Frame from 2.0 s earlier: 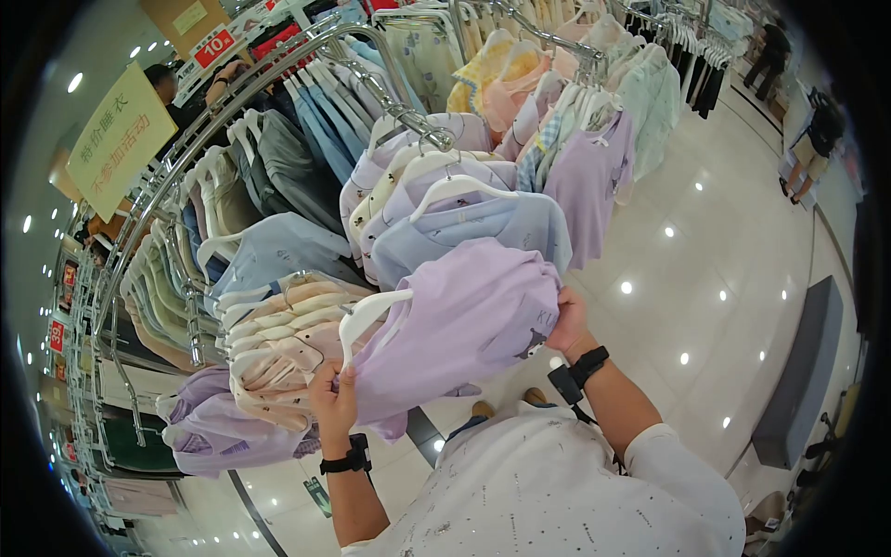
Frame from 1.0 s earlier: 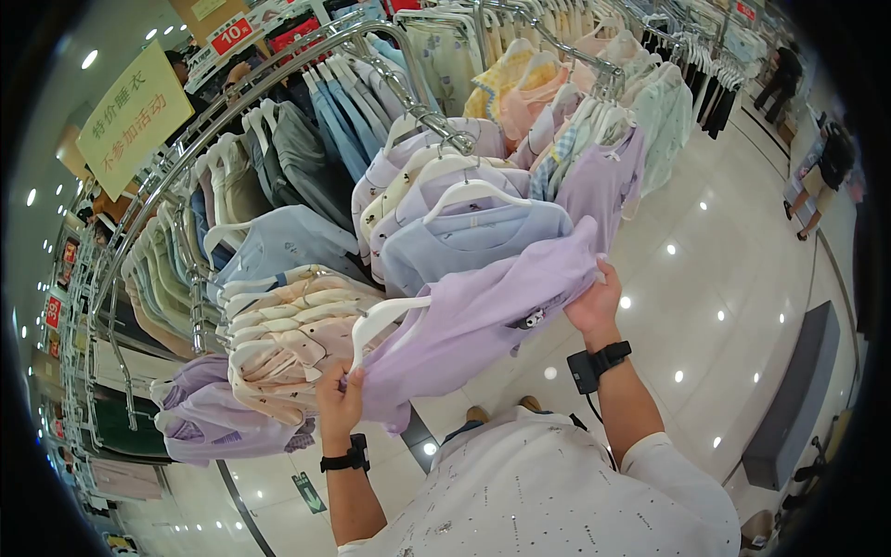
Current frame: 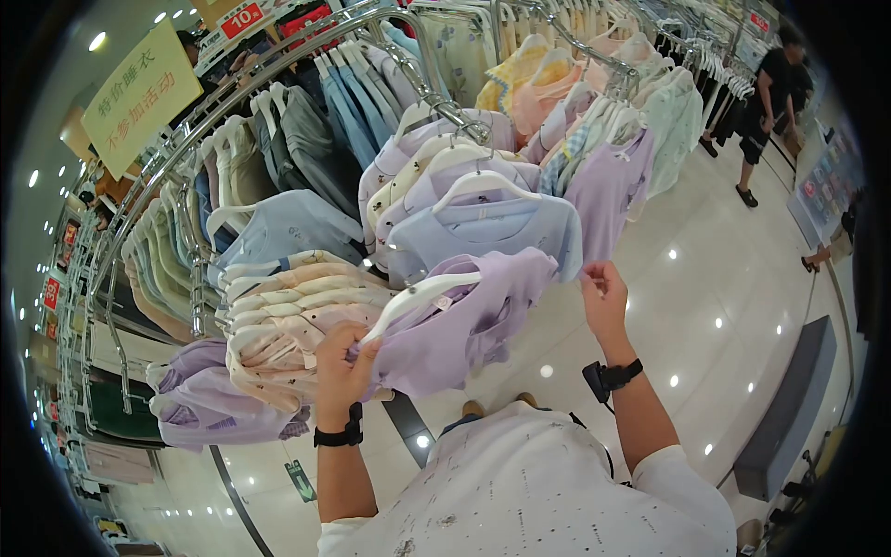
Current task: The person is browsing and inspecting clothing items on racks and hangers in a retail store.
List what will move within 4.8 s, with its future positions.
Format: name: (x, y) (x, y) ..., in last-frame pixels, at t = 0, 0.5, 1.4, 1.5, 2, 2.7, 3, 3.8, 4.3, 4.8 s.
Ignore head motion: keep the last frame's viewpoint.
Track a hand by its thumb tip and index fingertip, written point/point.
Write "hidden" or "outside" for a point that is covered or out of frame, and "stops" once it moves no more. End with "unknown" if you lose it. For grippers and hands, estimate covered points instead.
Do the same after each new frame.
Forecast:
lilac pajama set on white hanger: (452, 320) (436, 359) (439, 348) (434, 348) (461, 327) (469, 317) (471, 325) (490, 306) (475, 305) (487, 308)
left hand: (379, 336)/(368, 337) (416, 353)/(403, 344) (411, 382)/(421, 383) (422, 375)/(431, 373) (388, 352)/(406, 333) (392, 366)/(398, 360) (414, 381)/(418, 381) (393, 378)/(403, 372) (397, 389)/(401, 390) (408, 313)/(402, 299)
right hand: (582, 277)/(584, 268) (463, 332)/(457, 319) (479, 308)/(483, 310) (483, 306)/(486, 309) (520, 273)/(518, 274) (549, 245)/(546, 244) (542, 249)/(543, 247) (590, 217)/(582, 219) (606, 208)/(598, 210) (569, 242)/(571, 242)

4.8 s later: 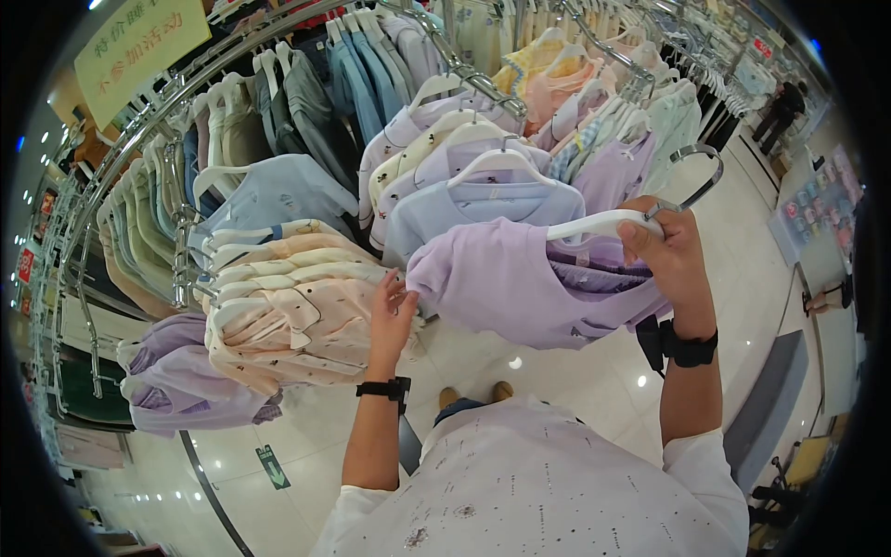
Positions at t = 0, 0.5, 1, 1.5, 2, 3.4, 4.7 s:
lilac pajama set on white hanger: (529, 283) (536, 294) (537, 302) (546, 291) (559, 278) (546, 296) (526, 299)
left hand: (413, 291)/(405, 276) (426, 297)/(424, 286) (387, 300)/(389, 298) (405, 302)/(406, 294) (463, 312)/(470, 330) (370, 293)/(372, 310) (470, 262)/(469, 249)
right hand: (619, 222)/(614, 223) (629, 244)/(625, 244) (647, 239)/(640, 241) (652, 235)/(644, 239) (655, 226)/(644, 230) (638, 249)/(635, 253) (604, 262)/(600, 256)

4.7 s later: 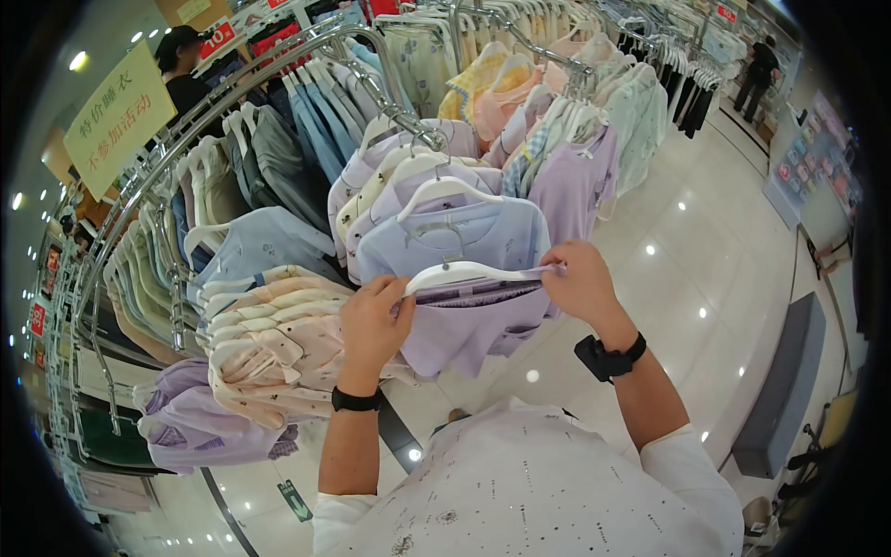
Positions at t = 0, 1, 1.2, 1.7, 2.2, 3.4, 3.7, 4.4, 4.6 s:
lilac pajama set on white hanger: (471, 317) (470, 327) (469, 322) (432, 309) (420, 309) (429, 305) (430, 293) (423, 299) (427, 302)
left hand: (410, 290)/(408, 278) (421, 295)/(416, 281) (404, 292)/(401, 282) (342, 288)/(338, 278) (320, 289)/(316, 291) (324, 281)/(318, 288) (334, 267)/(321, 280) (328, 273)/(315, 287) (337, 273)/(321, 290)
right hand: (551, 270)/(547, 264) (540, 276)/(537, 271) (556, 271)/(555, 262) (558, 294)/(556, 284) (529, 291)/(530, 281) (594, 265)/(593, 263) (544, 312)/(554, 314) (518, 286)/(524, 292) (515, 300)/(523, 303)

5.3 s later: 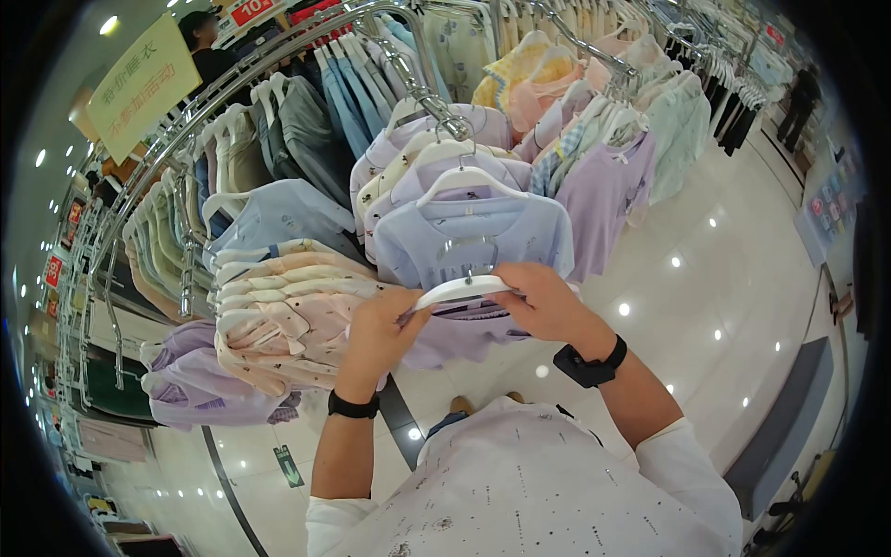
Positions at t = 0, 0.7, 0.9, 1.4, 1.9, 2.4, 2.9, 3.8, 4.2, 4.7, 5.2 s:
lilac pajama set on white hanger: (462, 327) (502, 329) (511, 318) (509, 313) (513, 318) (506, 301) (487, 259) (484, 252) stops
left hand: (429, 306)/(423, 295) (434, 330)/(405, 332) (418, 334)/(395, 338) (410, 346)/(401, 355) (428, 342)/(408, 319) (458, 270)/(449, 265) (436, 219)/(429, 215) (424, 213)/(421, 208) (575, 230)/(568, 237) (657, 245)/(648, 249) (684, 182)/(677, 186)
right hand: (492, 297)/(499, 284) (539, 273)/(531, 260) (565, 253)/(557, 238) (572, 259)/(564, 245) (561, 259)/(553, 247) (511, 231)/(511, 230) (479, 185)/(479, 182) (601, 227)/(599, 228) (649, 346)/(647, 352) (690, 375)/(685, 376) (733, 281)/(727, 282)

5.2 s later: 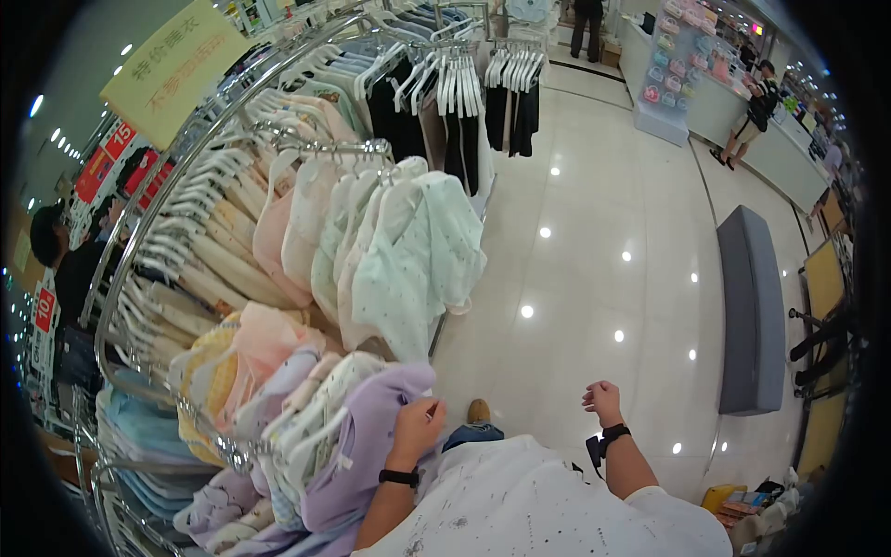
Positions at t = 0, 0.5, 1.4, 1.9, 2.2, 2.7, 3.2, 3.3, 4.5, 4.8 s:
left hand: (444, 400)/(439, 407) (481, 295)/(473, 305) (529, 170)/(526, 179) (518, 119)/(514, 127) (513, 125)/(510, 133) (511, 111)/(511, 118) (505, 131)/(507, 138) (502, 131)/(503, 138) (482, 141)/(483, 149) (482, 141)/(483, 149)
right hand: (593, 383)/(587, 386) (601, 297)/(595, 300) (591, 172)/(588, 176) (566, 121)/(564, 125) (540, 105)/(539, 109) (507, 88)/(508, 92) (494, 85)/(496, 90) (493, 85)/(495, 90) (469, 67)/(471, 67) (468, 68)/(473, 68)

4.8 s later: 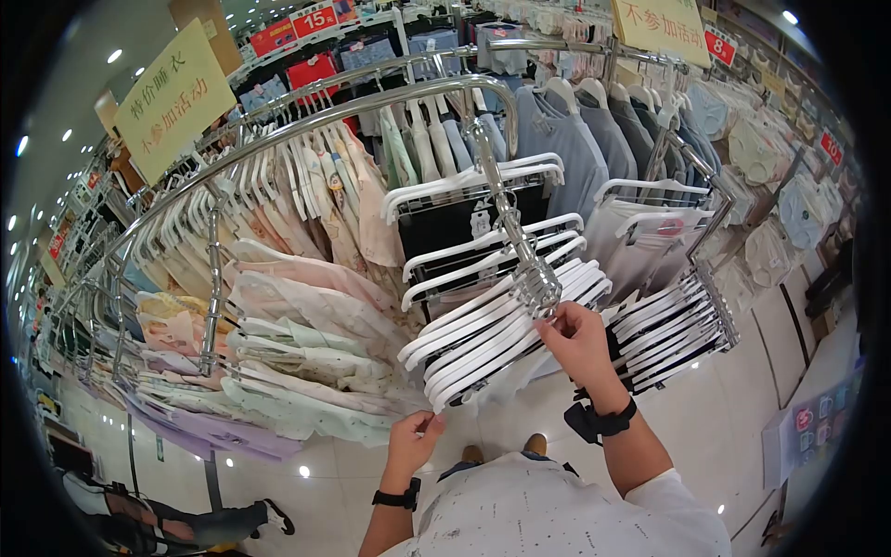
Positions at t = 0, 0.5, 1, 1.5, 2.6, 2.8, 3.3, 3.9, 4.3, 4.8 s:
white shorts on white clip hanger: (518, 359) (531, 358) (546, 377) (538, 393) (551, 409) (570, 390) (568, 388) (544, 399) (537, 401) (500, 409)
left hand: (441, 415)/(440, 419) (439, 414)/(439, 418) (452, 417)/(458, 417) (487, 423)/(470, 398) (522, 443)/(511, 431) (518, 436)/(509, 422) (512, 437)/(509, 416) (510, 436)/(507, 432) (531, 427)/(518, 407) (544, 412)/(541, 400)
right hand: (539, 323)/(550, 328) (556, 302)/(559, 317) (567, 338)/(563, 345) (554, 371)/(552, 377) (602, 433)/(612, 425) (554, 452)/(553, 431) (519, 431)/(525, 412) (527, 423)/(531, 399) (514, 424)/(520, 406) (494, 440)/(488, 414)

